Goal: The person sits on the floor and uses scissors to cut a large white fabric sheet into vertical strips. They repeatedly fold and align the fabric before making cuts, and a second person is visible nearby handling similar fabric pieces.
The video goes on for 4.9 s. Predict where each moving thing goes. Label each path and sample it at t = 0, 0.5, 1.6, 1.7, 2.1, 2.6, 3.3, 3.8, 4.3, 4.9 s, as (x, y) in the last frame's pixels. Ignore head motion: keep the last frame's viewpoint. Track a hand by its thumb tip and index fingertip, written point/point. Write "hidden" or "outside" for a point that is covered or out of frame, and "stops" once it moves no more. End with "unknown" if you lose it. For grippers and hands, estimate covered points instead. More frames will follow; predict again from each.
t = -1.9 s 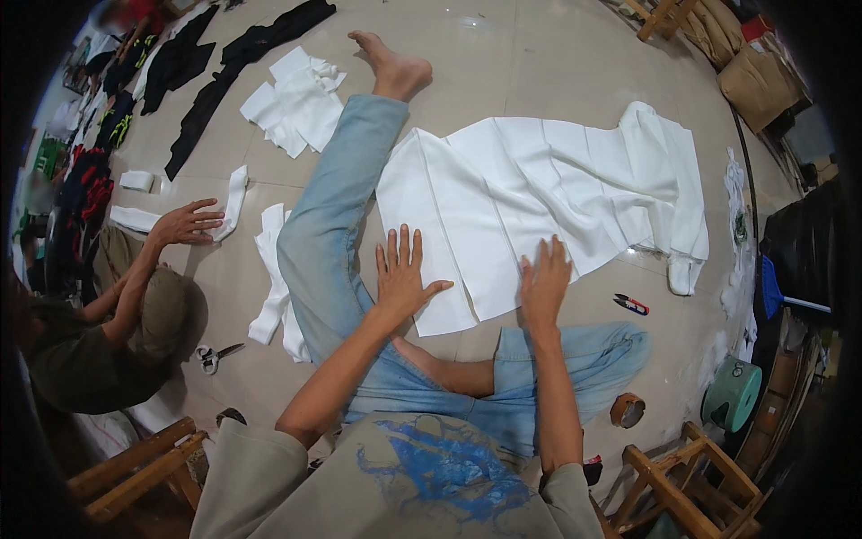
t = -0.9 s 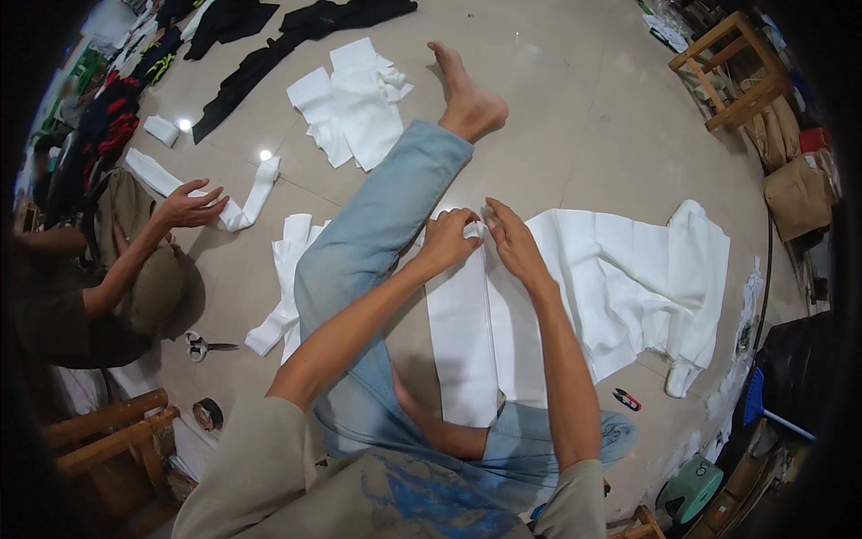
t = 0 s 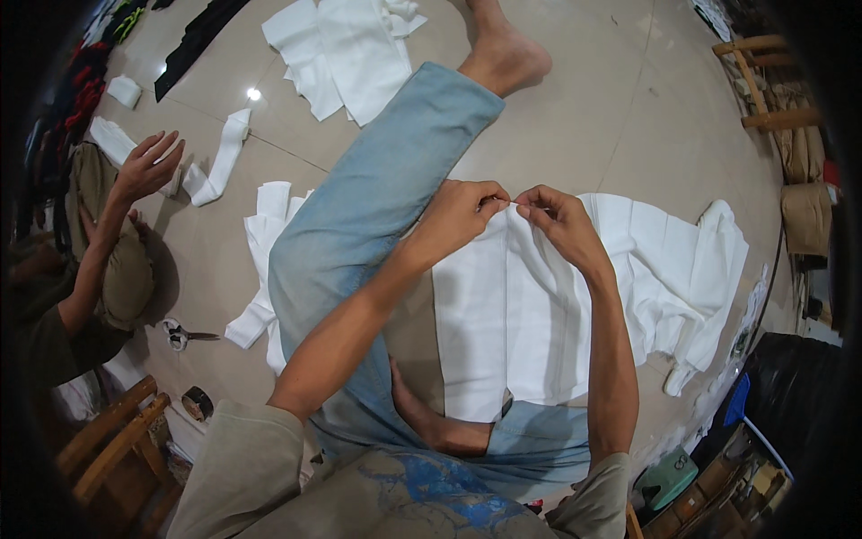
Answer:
large white fabric sheet: (620, 280) (620, 281) (616, 281) (617, 280) (618, 281) (616, 279) (616, 279) (617, 278) (613, 278) (588, 287)
left hand: (504, 203)/(503, 199) (500, 200)/(499, 202) (506, 197)/(509, 188) (504, 200)/(508, 191) (501, 204)/(504, 197) (502, 193)/(501, 184) (509, 196)/(503, 191) (498, 202)/(495, 200) (512, 219)/(506, 205) (510, 225)/(503, 213)
right hand: (524, 209)/(522, 209) (521, 207)/(519, 209) (522, 205)/(520, 195) (523, 205)/(522, 193) (524, 205)/(523, 191) (517, 209)/(519, 196) (515, 202)/(513, 209) (516, 198)/(512, 208) (519, 195)/(523, 204) (547, 130)/(544, 148)

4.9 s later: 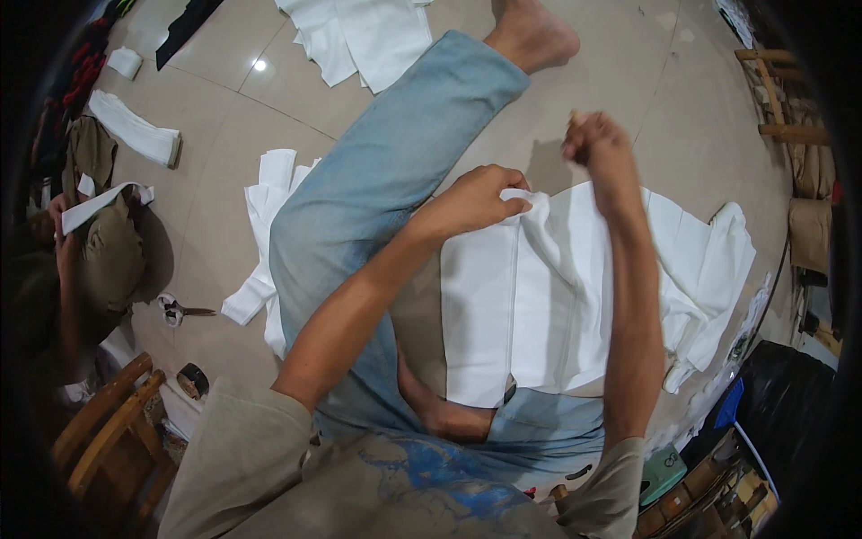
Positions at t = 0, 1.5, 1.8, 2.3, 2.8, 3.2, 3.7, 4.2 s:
large white fabric sheet: (599, 276) (627, 276) (627, 276) (627, 276) (626, 273) (624, 278) (614, 274) (614, 275)
left hand: (528, 207)/(521, 194) (570, 200)/(571, 186) (558, 121)/(554, 150) (534, 143)/(506, 141) (514, 69)/(497, 73) (543, 35)/(542, 72) (512, 143)/(470, 141) (507, 94)/(474, 105)
right hand: (575, 112)/(569, 131) (534, 48)/(552, 89) (662, 21)/(652, 38) (554, 329)/(582, 327) (498, 255)/(503, 261) (511, 250)/(519, 242) (490, 242)/(496, 247) (487, 272)/(505, 272)

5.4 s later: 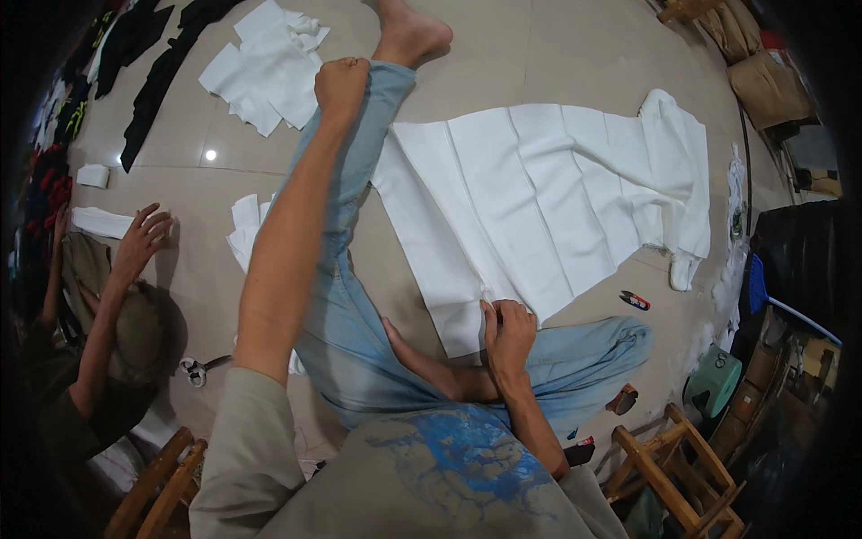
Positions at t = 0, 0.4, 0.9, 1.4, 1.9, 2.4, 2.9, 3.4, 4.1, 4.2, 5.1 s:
large white fabric sheet: (566, 195) (567, 191) (559, 187) (562, 191) (563, 192) (562, 195) (561, 195) (585, 200) stops
white fabric strip: (428, 256) (428, 256) (428, 256) (428, 256) (428, 256) (428, 256) (428, 256) (428, 256) (428, 256) (428, 256) (229, 13)
left hand: (360, 62)/(357, 74) (377, 51)/(371, 60) (362, 53)/(360, 62) (412, 84)/(398, 107) (401, 106)/(382, 122) (387, 86)/(372, 106) (338, 33)/(326, 48) (431, 31)/(433, 32) (380, 245)/(358, 219) (371, 265)/(343, 247) outside
right hand: (486, 308)/(496, 310) (483, 326)/(498, 315) (414, 164)/(422, 173) (432, 203)/(444, 198) (426, 215)/(431, 214) (455, 274)/(456, 260) (478, 313)/(483, 311) (510, 254)/(544, 221) (710, 344)/(728, 340) (698, 345)/(705, 352) (641, 315)/(639, 312)

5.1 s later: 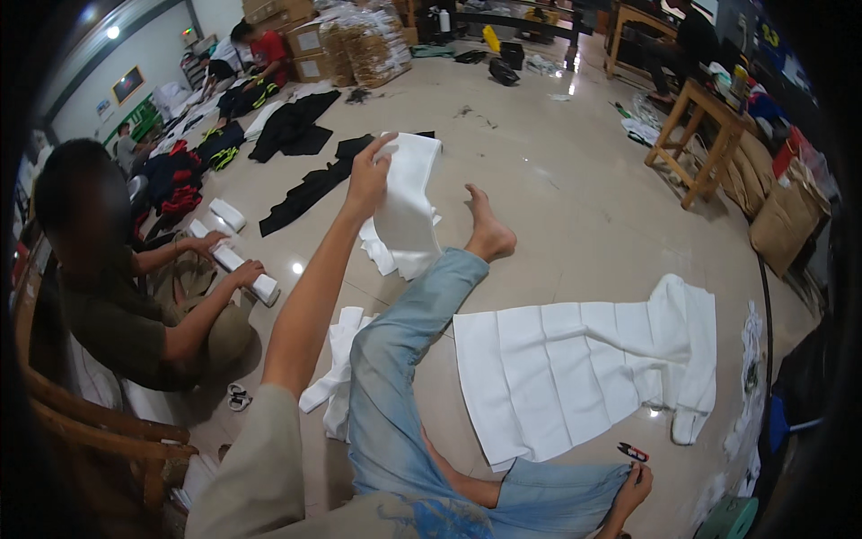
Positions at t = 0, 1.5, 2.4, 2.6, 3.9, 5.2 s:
large white fabric sheet: (593, 367) (585, 350) (583, 351) (592, 352) (593, 355) (593, 343)
white fabric strip: (408, 195) (405, 229) stops
red and black thread snips: (633, 451) (633, 451) (633, 451) (630, 450) (655, 429) (640, 401)
left hand: (392, 161)/(396, 139) (499, 407)/(499, 373) (489, 394)/(493, 367) (500, 401)/(505, 373) (555, 370)/(558, 344) (473, 362)/(479, 334)
right hand: (640, 465)/(639, 465) (538, 442)/(542, 436) (604, 444)/(610, 436) (633, 455)/(639, 445) (658, 425)/(652, 420) (634, 404)/(632, 401)

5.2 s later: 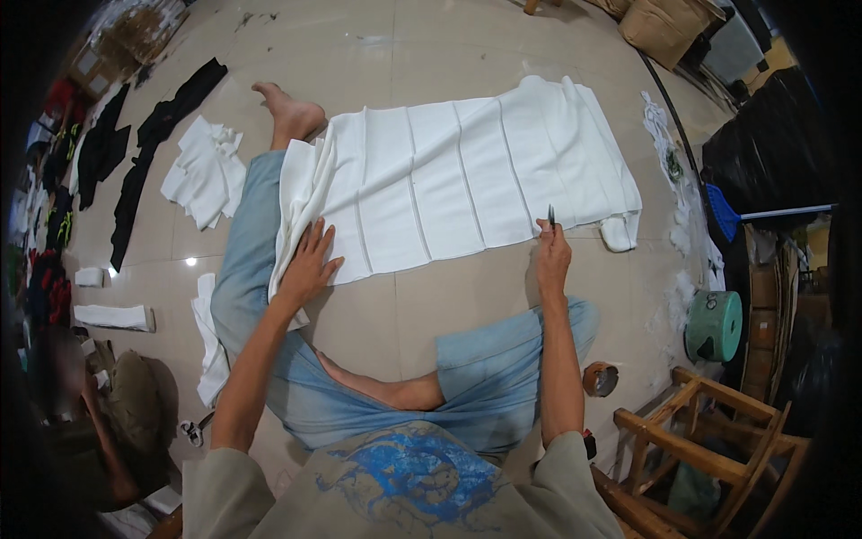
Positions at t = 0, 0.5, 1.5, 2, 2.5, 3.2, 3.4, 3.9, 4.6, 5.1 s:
red and black thread snips: (551, 222) (557, 210) (482, 261) (502, 260) (493, 283) (484, 285) (484, 286) (496, 272) (423, 300) (426, 297)
left hand: (340, 260)/(332, 227) (407, 167)/(391, 141) (459, 286)/(456, 260) (460, 274)/(457, 271) (463, 284)/(459, 282) (465, 286)/(461, 282) (465, 289)/(461, 285) (405, 296)/(398, 284) (409, 301)/(410, 299) (411, 304)/(411, 304)
right hand: (545, 228)/(542, 224) (552, 214)/(556, 210) (474, 276)/(483, 269) (489, 268)/(494, 274) (498, 266)/(487, 293) (484, 270)/(482, 296) (484, 269)/(481, 296) (501, 256)/(488, 278) (429, 285)/(420, 309) (431, 283)/(424, 307)

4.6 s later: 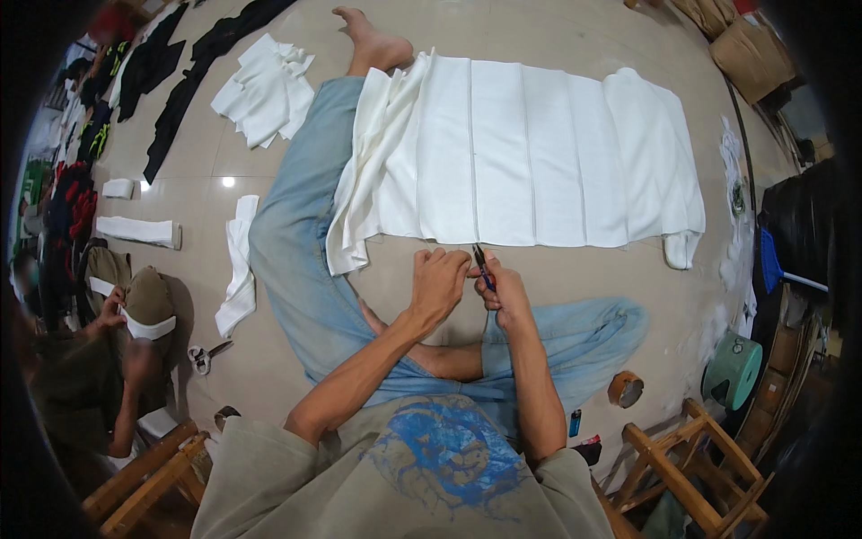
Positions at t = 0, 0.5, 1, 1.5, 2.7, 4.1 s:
red and black thread snips: (482, 265) (486, 264) (578, 254) (567, 244) (573, 253) (534, 271)
left hand: (467, 264)/(467, 262) (468, 267)/(468, 266) (482, 337)/(483, 320) (523, 256)/(532, 263) (534, 235)/(530, 248) (528, 239)/(525, 253)
right hand: (490, 251)/(474, 274) (492, 249)/(479, 272) (567, 248)/(559, 270) (555, 228)/(543, 243) (559, 239)/(550, 250) (547, 262)/(524, 277)

